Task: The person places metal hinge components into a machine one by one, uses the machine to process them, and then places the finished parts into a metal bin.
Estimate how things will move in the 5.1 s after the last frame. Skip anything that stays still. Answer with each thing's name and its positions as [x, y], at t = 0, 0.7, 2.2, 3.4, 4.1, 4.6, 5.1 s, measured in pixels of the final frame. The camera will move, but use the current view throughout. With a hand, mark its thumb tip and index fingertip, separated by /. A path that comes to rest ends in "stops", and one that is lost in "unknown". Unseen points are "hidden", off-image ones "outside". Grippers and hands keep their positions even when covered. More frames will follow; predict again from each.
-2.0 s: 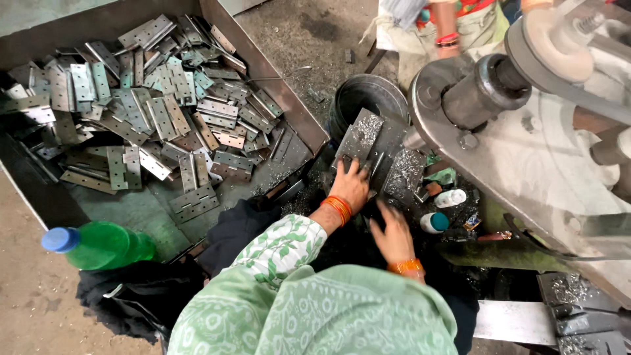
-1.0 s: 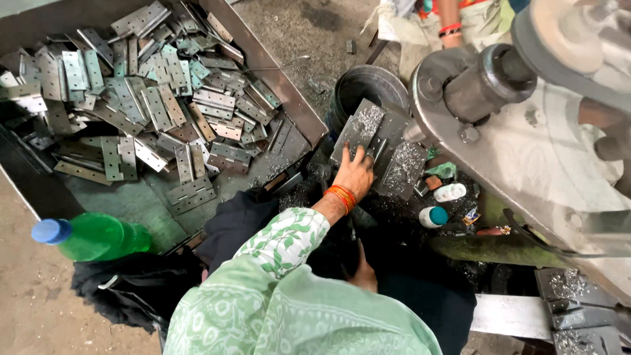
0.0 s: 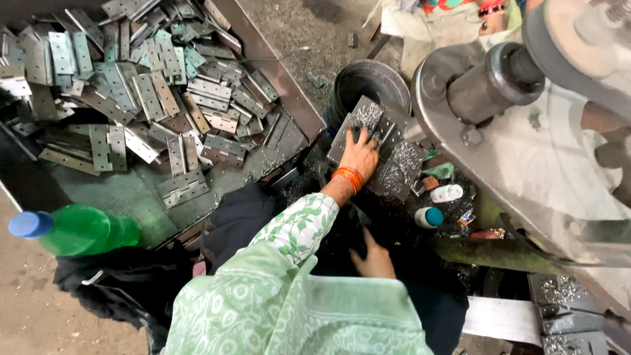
steel butt hinge: [385, 135] [391, 132] [397, 121] stops
steel butt hinge: hidden hidden hidden hidden hidden [225, 125] [324, 123]
bent machine lever with black grip: [359, 223] [355, 230] [347, 208] [355, 215] stops
left hand: [374, 157]/[372, 151] [375, 159]/[376, 149] [236, 129]/[227, 123] [194, 138]/[191, 138] [206, 144]/[198, 138] [230, 142]/[222, 132] [326, 138]/[321, 95]
right hand: [351, 253]/[365, 227] [345, 257]/[362, 231] [361, 238]/[369, 215] [359, 244]/[368, 221] [357, 242]/[366, 217] stops

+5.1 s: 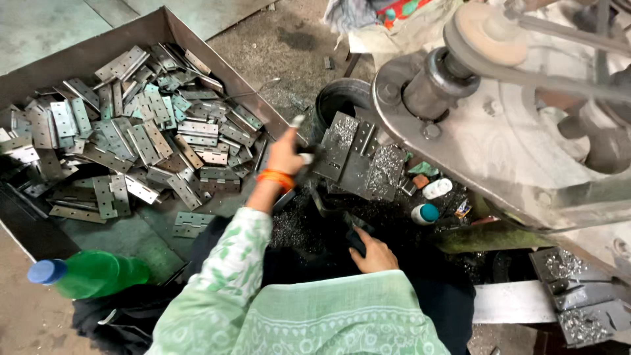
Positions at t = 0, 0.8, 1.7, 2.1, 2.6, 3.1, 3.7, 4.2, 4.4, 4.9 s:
steel butt hinge: [304, 144] [361, 161] [362, 154] [362, 154] [365, 149] [366, 143] [366, 144] [369, 135] [370, 135] [350, 174]
bent machine lever with black grip: [349, 223] [356, 223] [354, 225] [346, 241] [348, 241] [354, 232] [347, 237] stops
left hand: [308, 157]/[297, 119] [352, 177]/[352, 171] [356, 180]/[353, 174] [352, 181]/[350, 173] [356, 174]/[355, 166] [357, 170]/[356, 164] [353, 176]/[353, 167] [358, 164]/[358, 155] [359, 163]/[359, 154] [340, 200]/[339, 190]
right hand: [351, 250]/[357, 225] [352, 256]/[363, 226] [352, 260]/[365, 230] [340, 272]/[355, 242] [341, 272]/[355, 241] [351, 263]/[362, 236] [341, 270]/[355, 241] [341, 271]/[354, 241] [340, 271]/[353, 241] [343, 266]/[352, 238]

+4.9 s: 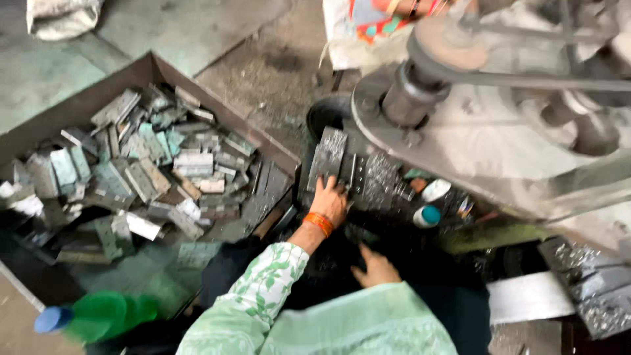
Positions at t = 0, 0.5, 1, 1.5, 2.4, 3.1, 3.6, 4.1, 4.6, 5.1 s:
steel butt hinge: [353, 176] [361, 174] [367, 186] [365, 175] [360, 164] [361, 156] [363, 148] [361, 148] [362, 146] [362, 142]
bent machine lever with black grip: [356, 239] [364, 226] [363, 225] [360, 233] [354, 247] [355, 239] [355, 238] [355, 238] [357, 237] [352, 238]
left hand: [345, 202]/[344, 193] [352, 200]/[352, 190] [351, 183]/[352, 177] [336, 172]/[336, 157] [352, 188]/[351, 175] [352, 179]/[352, 168] [353, 173]/[351, 164] [351, 179]/[352, 165] [355, 178]/[355, 167] [343, 173]/[343, 158]
right hand: [354, 268]/[361, 239] [359, 257]/[367, 231] [383, 211]/[396, 193] [374, 201]/[371, 188] [350, 282]/[362, 249] [353, 277]/[363, 244] [353, 274]/[361, 242] [356, 276]/[363, 244] [358, 267]/[364, 239] [353, 275]/[359, 245]

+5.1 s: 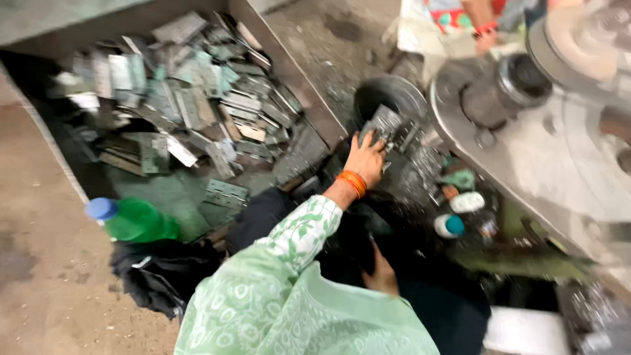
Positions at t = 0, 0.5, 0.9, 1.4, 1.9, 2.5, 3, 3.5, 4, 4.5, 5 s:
steel butt hinge: [227, 194] [227, 194] [239, 197] [260, 188] [380, 169] [409, 186] [399, 168] [401, 163] [403, 160] [406, 150] [407, 141]
bent machine lever with black grip: [368, 235] [366, 222] [367, 221] [378, 224] [377, 223] [376, 226] [373, 227] [372, 226] [369, 232] [363, 239] [359, 238]
left hand: [380, 167]/[383, 153] [236, 189]/[238, 176] [229, 192]/[220, 180] [247, 179]/[239, 160] [333, 166]/[348, 150] [377, 197]/[382, 184] [373, 185]/[377, 173] [375, 181]/[377, 173] [379, 176]/[381, 169] [383, 172]/[385, 164] [384, 166]/[389, 154]
right hand: [361, 271]/[374, 242] [374, 252]/[382, 229] [374, 252]/[382, 229] [372, 253]/[381, 229] [371, 251]/[380, 228] [369, 254]/[379, 229] [360, 260]/[376, 233] [364, 259]/[377, 232] [357, 269]/[373, 238] [352, 276]/[367, 245] [349, 277]/[359, 247]

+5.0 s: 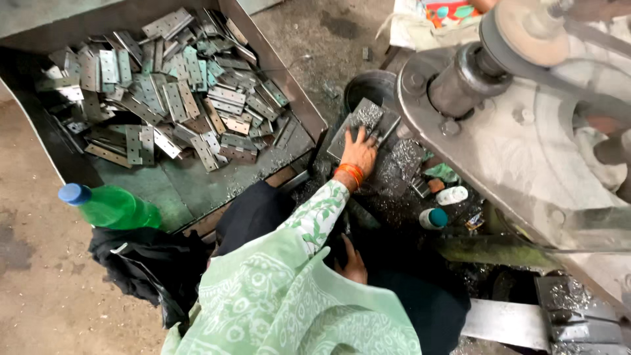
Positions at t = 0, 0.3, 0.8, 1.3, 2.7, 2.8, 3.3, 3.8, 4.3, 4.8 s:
steel butt hinge: [388, 128] [390, 128] [369, 174] [366, 169] [377, 154] [376, 152] [377, 149] [380, 147] [381, 142] [383, 138]
bent machine lever with black grip: [346, 227] [351, 222] [356, 216] [361, 212] [353, 223] [354, 222] [355, 222] [362, 217] [363, 215] [353, 227]
left hand: [371, 156]/[376, 144] [373, 155]/[375, 146] [350, 192]/[353, 183] [357, 178]/[359, 168] [363, 175]/[365, 164] [363, 176]/[364, 166] [364, 174]/[365, 166] [366, 170]/[367, 165] [368, 163]/[369, 157] [368, 161]/[371, 154]
right hand: [334, 265]/[345, 236] [343, 256]/[352, 228] [348, 245]/[357, 222] [376, 219]/[395, 198] [341, 256]/[362, 229] [341, 255]/[362, 227] [346, 257]/[359, 228] [352, 250]/[367, 224] [350, 244]/[366, 216] [339, 253]/[356, 227]

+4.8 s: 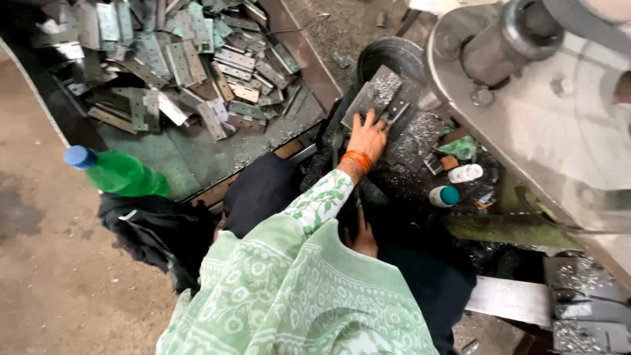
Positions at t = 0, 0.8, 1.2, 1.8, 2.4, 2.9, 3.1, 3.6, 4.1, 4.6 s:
steel butt hinge: [396, 113] [399, 109] [401, 104] [406, 105] [406, 105] [406, 105] [406, 105] [406, 105] hidden hidden
steel butt hinge: [214, 119] [214, 119] [214, 119] [214, 119] [215, 115] [340, 116] [399, 139] [398, 133] [397, 125] [401, 116]
bent machine lever with black grip: [359, 206] [358, 199] [353, 206] [357, 189] [358, 186] [365, 189] [369, 199] [373, 197] [359, 208] [356, 204]
left hand: [379, 138]/[382, 131] [379, 137]/[381, 127] [385, 133]/[386, 125] [298, 118]/[300, 101] [225, 128]/[199, 122] [334, 131]/[328, 114] [381, 170]/[389, 150] [379, 152]/[379, 137] [380, 154]/[381, 143] [379, 145]/[382, 136]
right hand: [344, 232]/[362, 206] [347, 228]/[357, 205] [340, 231]/[351, 211] [364, 218]/[371, 196] [364, 214]/[369, 194] [363, 217]/[369, 198] [364, 217]/[370, 198] [362, 221]/[376, 197] [347, 242]/[364, 213] [347, 240]/[359, 212]

